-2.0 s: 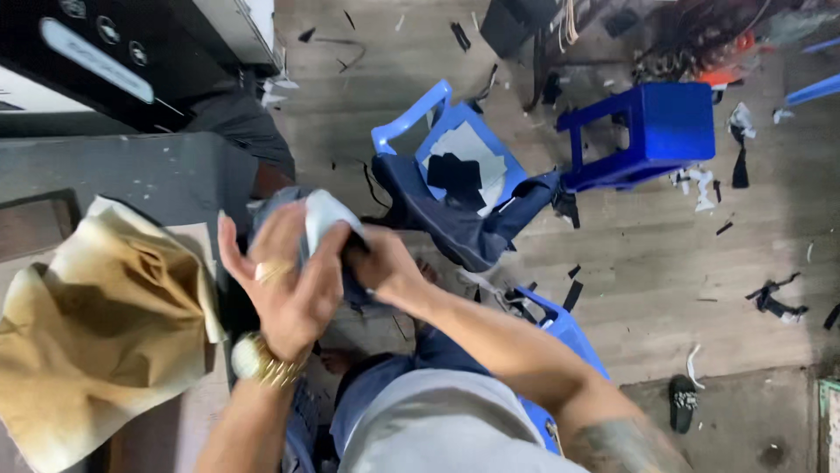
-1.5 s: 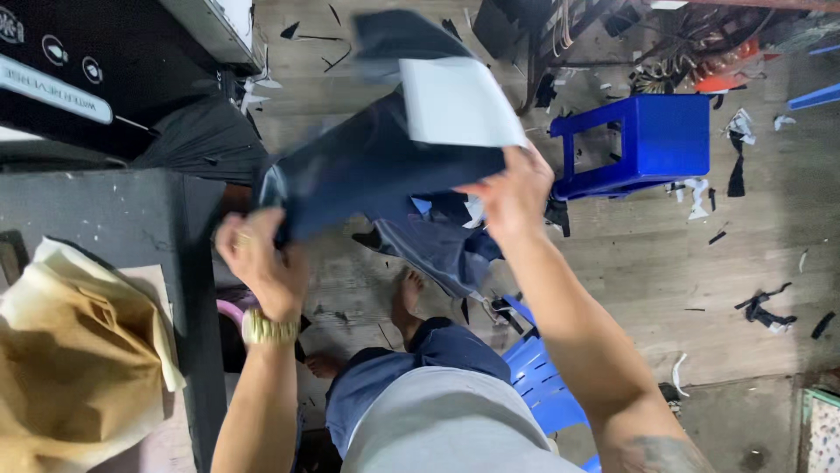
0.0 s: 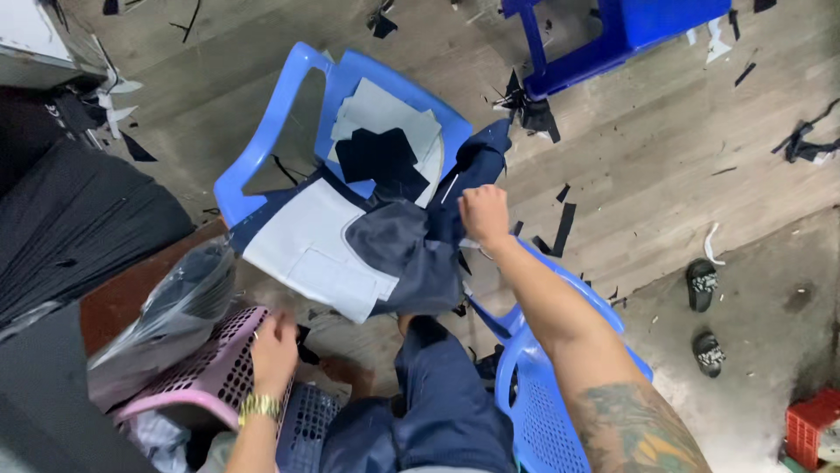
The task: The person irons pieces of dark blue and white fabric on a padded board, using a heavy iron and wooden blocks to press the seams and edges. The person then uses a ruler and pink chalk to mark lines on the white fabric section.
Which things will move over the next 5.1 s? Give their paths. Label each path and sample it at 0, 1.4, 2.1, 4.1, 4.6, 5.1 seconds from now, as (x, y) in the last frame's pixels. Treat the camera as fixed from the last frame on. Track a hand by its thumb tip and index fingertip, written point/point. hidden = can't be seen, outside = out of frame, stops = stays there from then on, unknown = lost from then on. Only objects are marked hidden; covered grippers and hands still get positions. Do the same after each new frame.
scorched tan pressing cloth: outside outside (325, 385) (312, 151) (238, 283) outside
left hand: (289, 322)/(289, 315) outside outside unknown

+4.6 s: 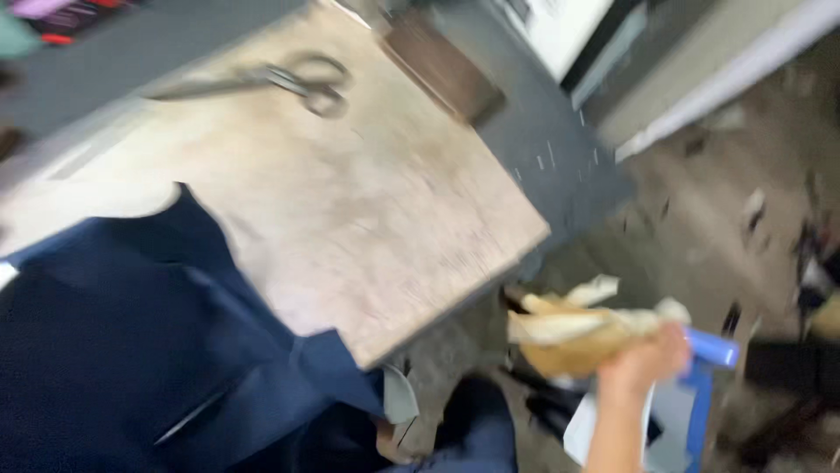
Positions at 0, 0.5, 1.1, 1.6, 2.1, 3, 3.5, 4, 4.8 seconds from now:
navy and white garment panel with two pockets: hidden hidden (295, 466) (295, 466) outside (277, 344) (264, 340) (283, 327) (272, 317)
scorched tan pressing cloth: (591, 331) (297, 141) outside outside stops
large tailor's scissors: (276, 79) (276, 79) (298, 173) (232, 140) stops
right hand: (676, 329)/(661, 318) outside (308, 182)/(307, 161) (308, 396)/(315, 315) outside (386, 278)/(419, 233) (428, 372)/(456, 313) (305, 182)/(294, 183) (430, 379)/(455, 320)

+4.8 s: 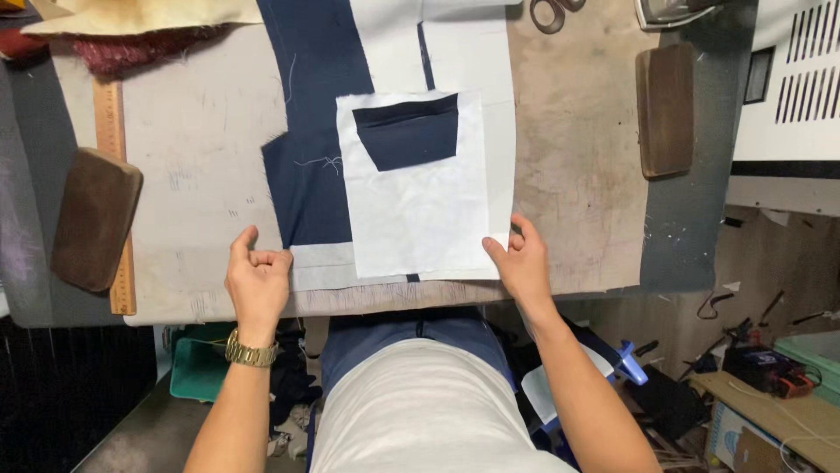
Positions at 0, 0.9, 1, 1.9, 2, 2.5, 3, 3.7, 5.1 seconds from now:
left hand: (285, 253)/(250, 227) (342, 107)/(350, 81) (349, 92)/(349, 60) (350, 204)/(339, 167) (348, 201)/(342, 170) (405, 137)/(412, 122) (405, 136)/(410, 128) (409, 133)/(414, 128) (423, 133)/(432, 128)
right hand: (486, 241)/(516, 217) (460, 80)/(455, 63) (453, 65)/(453, 48) (433, 235)/(439, 213) (437, 228)/(441, 211) (461, 144)/(460, 133) (461, 127)/(457, 119) (442, 132)/(434, 112) (445, 131)/(438, 119)

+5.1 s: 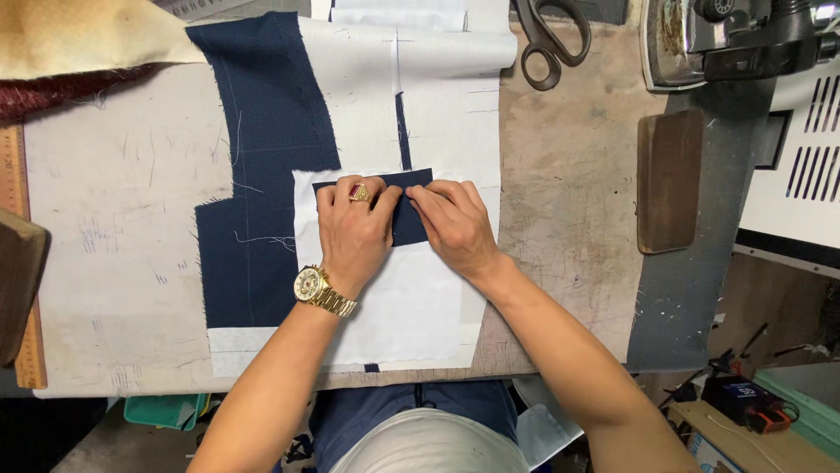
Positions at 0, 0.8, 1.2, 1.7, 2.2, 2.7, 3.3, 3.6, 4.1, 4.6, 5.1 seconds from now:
heavy steam iron: (719, 33) (719, 33) (719, 33) outside (688, 135) (475, 233) (459, 224) (459, 223) (455, 220) (432, 208) (404, 207)
left hand: (389, 198)/(400, 194) (398, 197)/(401, 194) (397, 198)/(402, 193) (381, 203)/(399, 192) (387, 198)/(402, 193) (397, 199)/(399, 201) (357, 205)/(361, 200) (355, 202)/(361, 198) (350, 205)/(358, 197) (333, 207)/(338, 201) (316, 208)/(318, 203)
right hand: (415, 199)/(407, 186) (414, 197)/(409, 179) (418, 196)/(417, 181) outside (759, 63)/(753, 101) (451, 230)/(490, 233) (434, 228)/(473, 222) (487, 286)/(480, 255) (434, 225)/(467, 216) (410, 230)/(452, 213) (370, 237)/(421, 217)

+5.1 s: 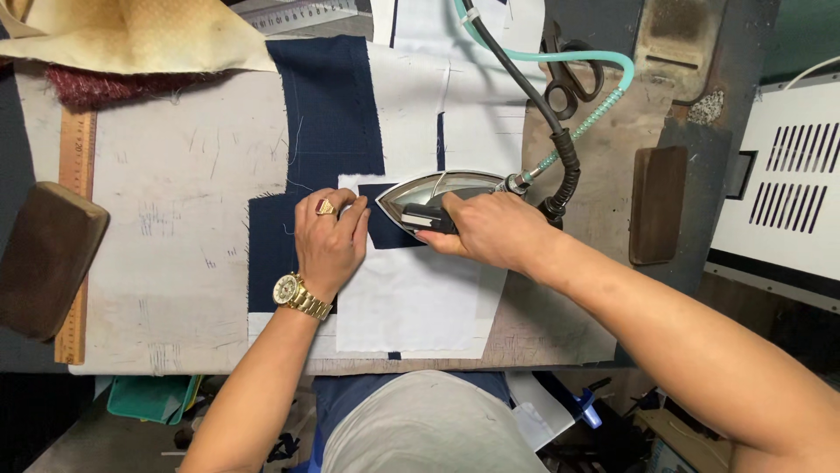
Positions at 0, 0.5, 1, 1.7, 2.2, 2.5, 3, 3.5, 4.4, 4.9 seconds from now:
dark wooden pressing block: (51, 261) (53, 250) (173, 192) (169, 175) stops
heavy steam iron: (449, 213) (423, 213) (401, 216) (390, 218) (434, 213) (462, 209) (414, 211) (368, 207) (428, 212) (423, 216)
left hand: (361, 209)/(363, 204) (102, 251)/(40, 223) (211, 206)/(179, 167) (185, 184)/(176, 153) (187, 188)/(179, 156) stops
right hand: (421, 237)/(459, 223) (394, 243)/(437, 221) (366, 235)/(417, 221) (353, 239)/(404, 230) (408, 232)/(456, 220) (443, 234)/(486, 216) (387, 245)/(435, 229) (334, 240)/(386, 222) (403, 245)/(452, 237) (389, 235)/(437, 234)

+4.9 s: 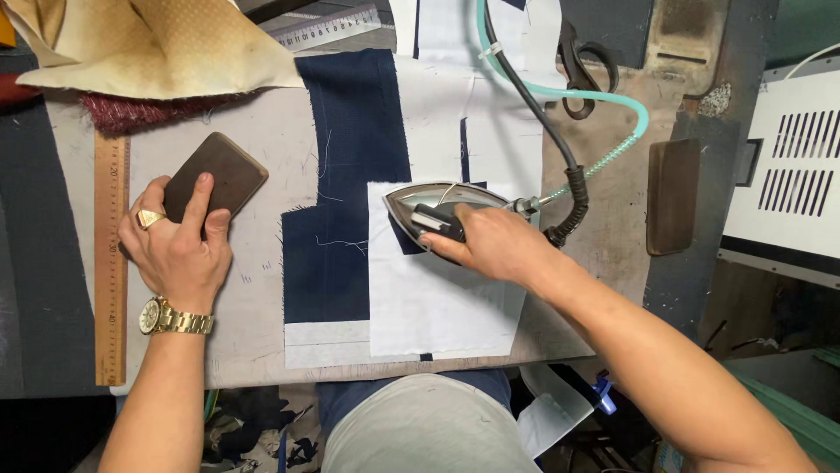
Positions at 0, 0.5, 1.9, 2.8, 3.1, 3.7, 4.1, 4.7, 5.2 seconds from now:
dark wooden pressing block: (202, 196) (203, 196) (221, 184) (226, 183) (228, 183) (232, 181) (230, 184) (390, 228) (438, 218)
heavy steam iron: (454, 221) (484, 219) (447, 227) (455, 227) (407, 229) (494, 215) (431, 223) (516, 234) (608, 259)
left hand: (223, 212)/(210, 176) (224, 209)/(209, 176) (250, 185)/(235, 158) (256, 188)/(239, 159) (253, 188)/(239, 159) (249, 186)/(240, 161) (255, 187)/(240, 160) (406, 251)/(412, 221) (453, 260)/(469, 242)
right hand: (424, 242)/(467, 237) (460, 236)/(503, 235) (415, 235)/(456, 236) (427, 249)/(465, 243) (368, 253)/(416, 243) (469, 233)/(507, 226) (394, 255)/(440, 236) (496, 222)/(524, 232) (603, 232)/(613, 255)

